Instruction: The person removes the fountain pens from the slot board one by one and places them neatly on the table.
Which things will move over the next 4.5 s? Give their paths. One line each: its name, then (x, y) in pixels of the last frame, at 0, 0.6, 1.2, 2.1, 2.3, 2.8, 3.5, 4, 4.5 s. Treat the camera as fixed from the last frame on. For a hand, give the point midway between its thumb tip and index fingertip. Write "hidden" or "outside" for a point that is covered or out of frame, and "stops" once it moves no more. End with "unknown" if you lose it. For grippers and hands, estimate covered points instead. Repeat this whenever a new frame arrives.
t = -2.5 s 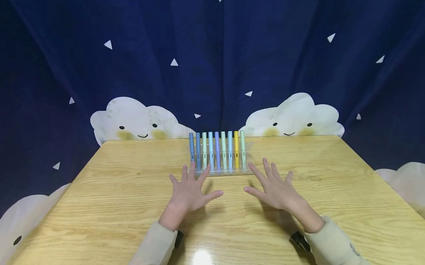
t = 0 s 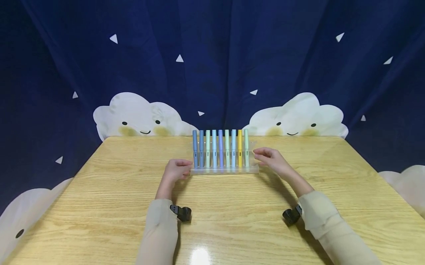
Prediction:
mint green fountain pen: (246, 148) (246, 148) (247, 148) (248, 145) (251, 145) (256, 144) (262, 148) (263, 154) (264, 158)
right hand: (256, 154) (253, 149) (248, 148) (248, 145) (251, 143) (257, 141) (263, 142) (265, 147) (264, 151)

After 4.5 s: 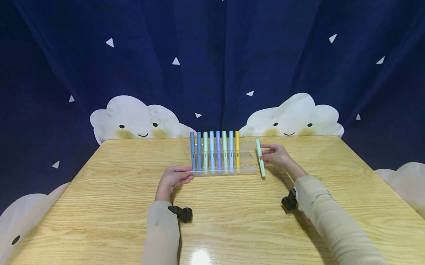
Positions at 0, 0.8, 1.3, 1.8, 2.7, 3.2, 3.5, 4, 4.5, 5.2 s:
right hand: (262, 151) (259, 158) (259, 160) (260, 158) (258, 150) (250, 149) (245, 149) (241, 150) stops

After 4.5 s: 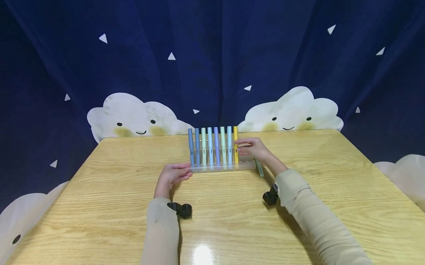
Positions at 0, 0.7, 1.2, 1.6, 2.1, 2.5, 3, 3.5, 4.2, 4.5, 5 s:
yellow fountain pen: (236, 146) (236, 144) (234, 158) (248, 240) (248, 240) (248, 240) (248, 240) (249, 241) (239, 235) (234, 215) (243, 191)
right hand: (238, 146) (238, 145) (240, 141) (242, 143) (245, 154) (245, 173) (248, 200) (249, 214) (250, 210) (248, 195) (251, 166)

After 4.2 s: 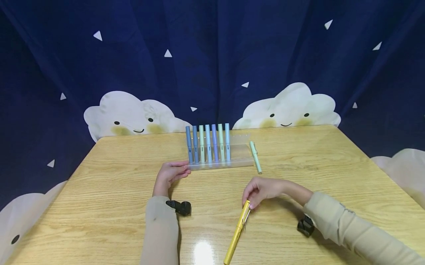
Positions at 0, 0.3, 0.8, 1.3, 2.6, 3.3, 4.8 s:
yellow fountain pen: (238, 232) (232, 212) (241, 188) (251, 170) (263, 149) (263, 153) (262, 158)
right hand: (249, 207) (246, 191) (249, 163) (252, 155) (260, 136) (263, 143) (261, 150)

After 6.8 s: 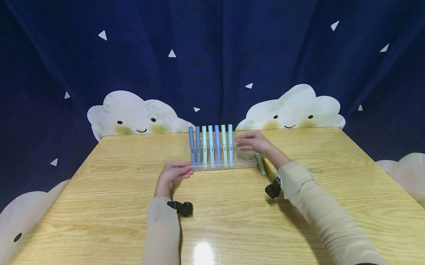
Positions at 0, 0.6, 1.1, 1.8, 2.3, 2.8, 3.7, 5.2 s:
light blue fountain pen: (230, 144) (231, 144) (232, 143) (233, 140) (242, 137) (253, 137) (268, 143) (271, 157)
right hand: (239, 140) (231, 144) (232, 143) (233, 138) (241, 135) (252, 133) (269, 135) (270, 150)

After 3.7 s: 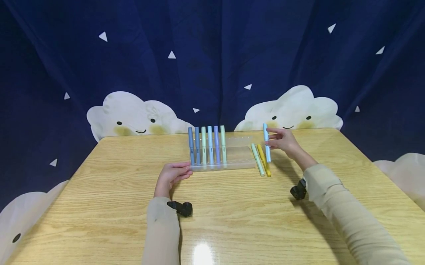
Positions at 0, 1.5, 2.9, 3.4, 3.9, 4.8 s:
light blue fountain pen: (267, 143) (270, 157) stops
right hand: (268, 135) (269, 150) (267, 144) (257, 142) (245, 142) (226, 145)

